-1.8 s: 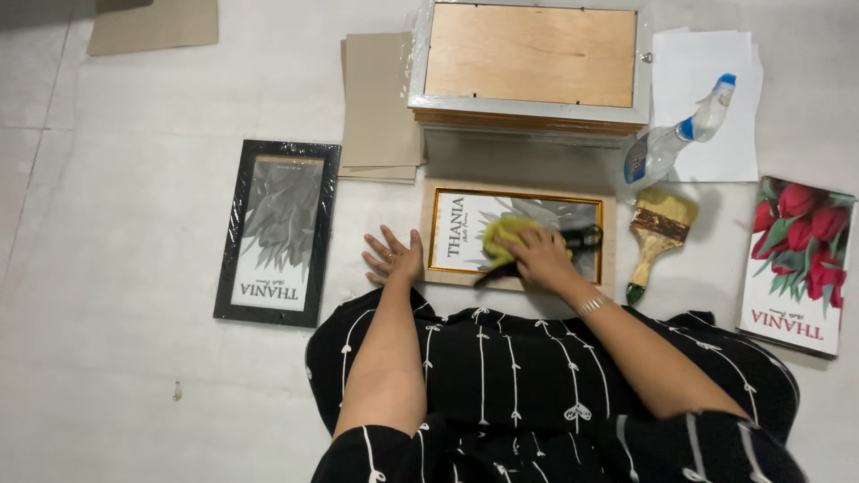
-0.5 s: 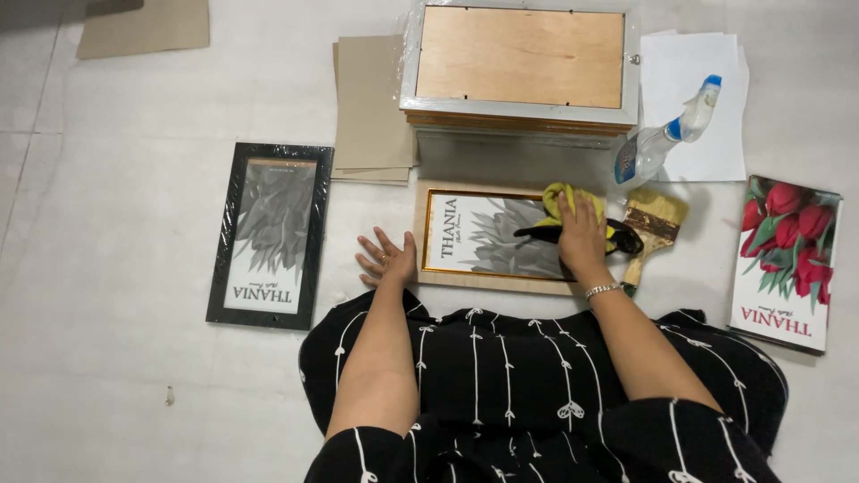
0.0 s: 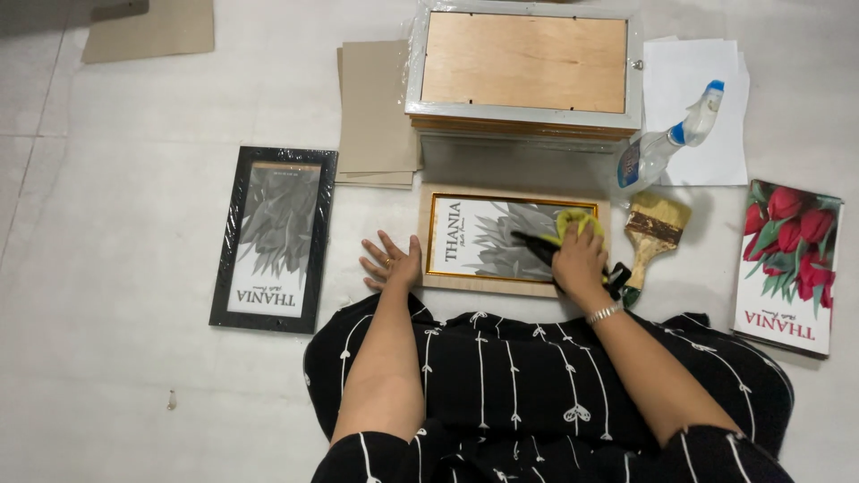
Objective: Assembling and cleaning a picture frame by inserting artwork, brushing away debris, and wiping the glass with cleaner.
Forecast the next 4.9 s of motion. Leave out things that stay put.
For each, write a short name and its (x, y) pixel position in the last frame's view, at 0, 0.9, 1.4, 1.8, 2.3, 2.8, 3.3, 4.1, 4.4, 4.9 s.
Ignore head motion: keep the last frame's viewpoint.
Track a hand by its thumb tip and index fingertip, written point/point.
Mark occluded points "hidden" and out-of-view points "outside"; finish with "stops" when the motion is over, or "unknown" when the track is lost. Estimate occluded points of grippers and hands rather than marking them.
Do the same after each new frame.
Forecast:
yellow cloth with black trim: (574, 233) (448, 218) (582, 233) (466, 229) (551, 246) (456, 253) (578, 274) (467, 272) (580, 278) (492, 259)
right hand: (559, 251)/(575, 221) (436, 237)/(439, 208) (570, 249)/(584, 223) (449, 242)/(459, 217) (548, 258)/(553, 229) (461, 258)/(443, 243) (579, 282)/(564, 274) (469, 279)/(456, 272) (570, 284)/(563, 274) (491, 268)/(483, 252)

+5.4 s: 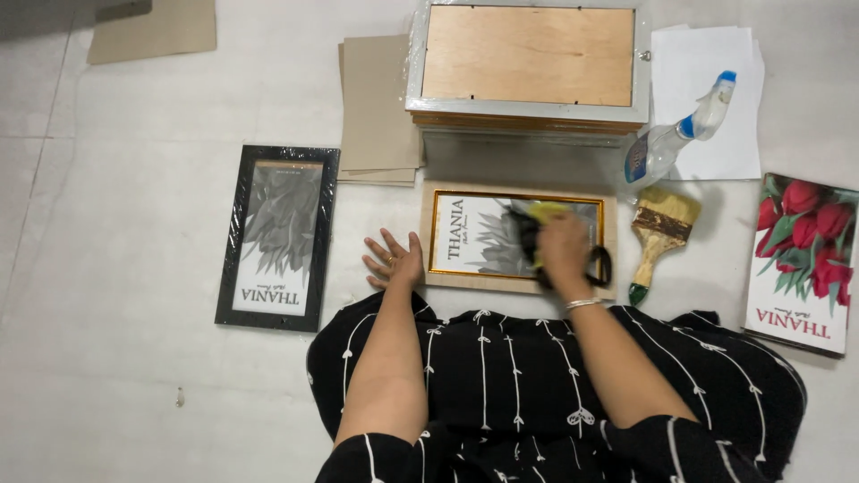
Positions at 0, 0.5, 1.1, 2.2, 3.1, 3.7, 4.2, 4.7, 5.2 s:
yellow cloth with black trim: (552, 225) (472, 230) (515, 218) (504, 224) (453, 239) (558, 248) (470, 262) (581, 243) (533, 268)
right hand: (550, 231)/(549, 224) (461, 243)/(466, 214) (506, 223)/(508, 206) (495, 229)/(501, 212) (444, 252)/(448, 223) (548, 258)/(556, 236) (474, 272)/(455, 264) (583, 249)/(567, 237) (535, 280)/(520, 266)

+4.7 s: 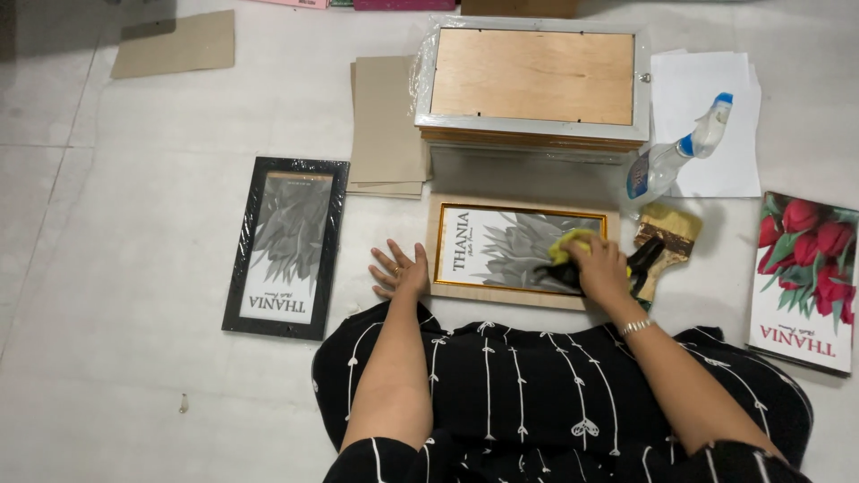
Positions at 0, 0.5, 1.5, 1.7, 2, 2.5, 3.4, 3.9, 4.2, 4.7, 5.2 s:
yellow cloth with black trim: (580, 252) (532, 276) (503, 222) (481, 241) (466, 249) (466, 262) (472, 273) (488, 227) (514, 266) (540, 267) (568, 227)
right hand: (582, 258)/(565, 246) (534, 288)/(519, 273) (500, 232)/(490, 219) (482, 254)/(470, 242) (469, 259)/(459, 251) (465, 269)/(452, 262) (470, 285)/(453, 278) (481, 234)/(466, 221) (513, 273)/(495, 264) (540, 276)/(524, 263) (565, 234)/(547, 221)

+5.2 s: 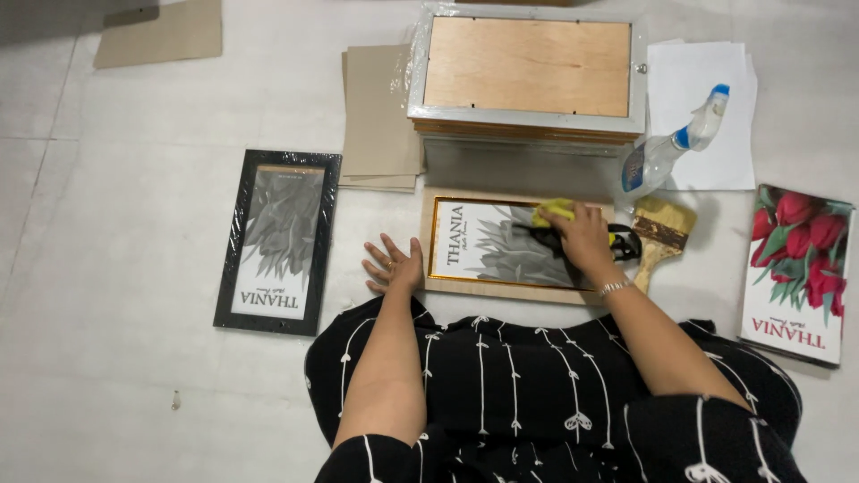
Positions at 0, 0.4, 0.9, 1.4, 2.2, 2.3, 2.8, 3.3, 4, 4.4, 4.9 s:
yellow cloth with black trim: (565, 221) (575, 258) (576, 237) (583, 231) (459, 229) (481, 239) (560, 240) (466, 248) (532, 255) (467, 261) (583, 272)
left hand: (414, 236)/(382, 237) (414, 235)/(382, 236) (414, 236)/(382, 237) (415, 236)/(383, 237) (416, 235)/(384, 237) (415, 236)/(384, 237) (416, 233)/(385, 235) (415, 233)/(384, 235) (414, 247)/(422, 246) (400, 241)/(404, 243) (400, 238)/(405, 240)
right hand: (561, 229)/(544, 216) (571, 265)/(558, 251) (570, 242)/(577, 229) (580, 233)/(583, 226) (454, 241)/(445, 221) (480, 251)/(464, 233) (551, 251)/(553, 231) (467, 255)/(449, 242) (537, 269)/(517, 251) (472, 271)/(455, 266) (588, 282)/(572, 273)

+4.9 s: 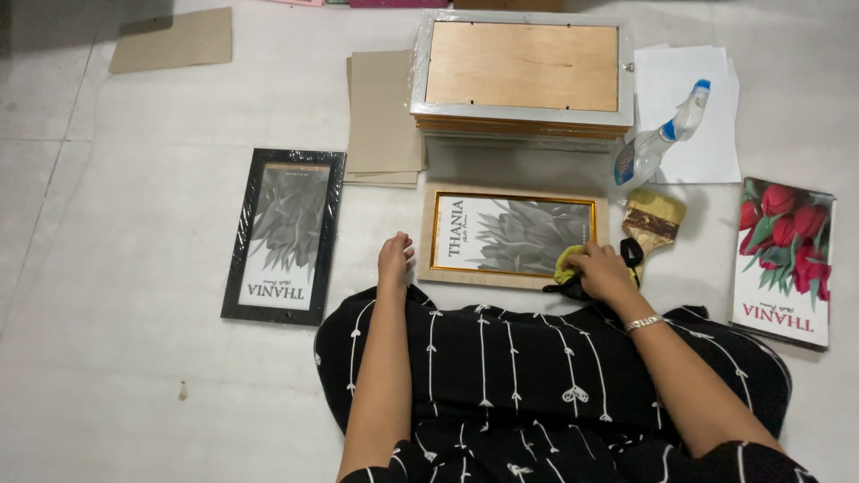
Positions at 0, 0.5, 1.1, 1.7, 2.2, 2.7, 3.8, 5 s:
yellow cloth with black trim: (578, 266) (454, 261) (583, 232) (450, 236) (563, 225) (509, 223) (495, 222) (578, 212)
left hand: (400, 233)/(405, 236) (400, 233)/(404, 236) (403, 232)/(408, 235) (411, 230)/(416, 236) (414, 232)/(417, 237) (416, 230)/(420, 238) (407, 227)/(419, 237) (421, 230)/(421, 239)
right hand: (583, 275)/(567, 267) (451, 267)/(438, 256) (571, 236)/(585, 220) (441, 248)/(442, 222) (553, 231)/(561, 213) (496, 227)/(507, 207) (487, 231)/(471, 219) (579, 222)/(560, 197)

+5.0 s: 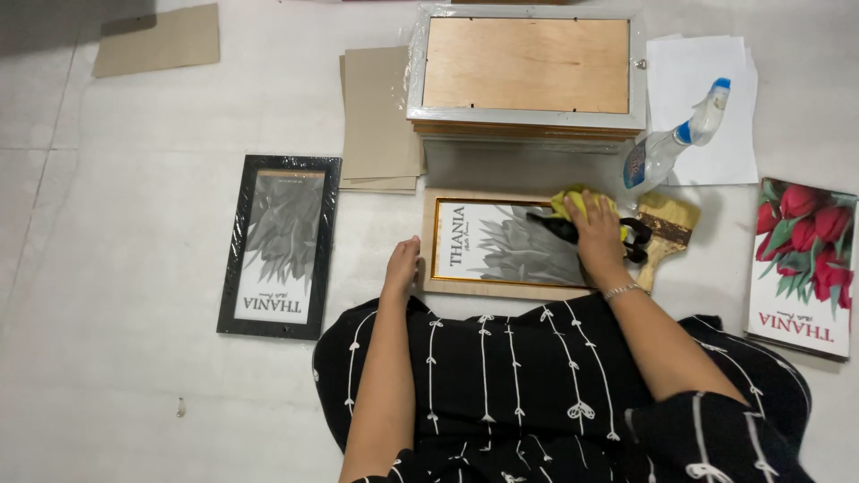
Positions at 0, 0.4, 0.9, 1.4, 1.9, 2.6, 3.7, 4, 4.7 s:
yellow cloth with black trim: (581, 215) (580, 271) (541, 217) (466, 233) (548, 228) (572, 252) (591, 221) (506, 216) (563, 214)
left hand: (418, 236)/(419, 243) (423, 238)/(421, 245) (419, 233)/(420, 244) (398, 228)/(418, 242) stops
right hand: (582, 224)/(563, 199) (582, 282)/(565, 264) (532, 218)/(538, 194) (462, 247)/(450, 220) (530, 240)/(538, 214) (552, 269)/(553, 239) (574, 225)/(592, 202) (488, 224)/(497, 198) (549, 215)/(561, 197)

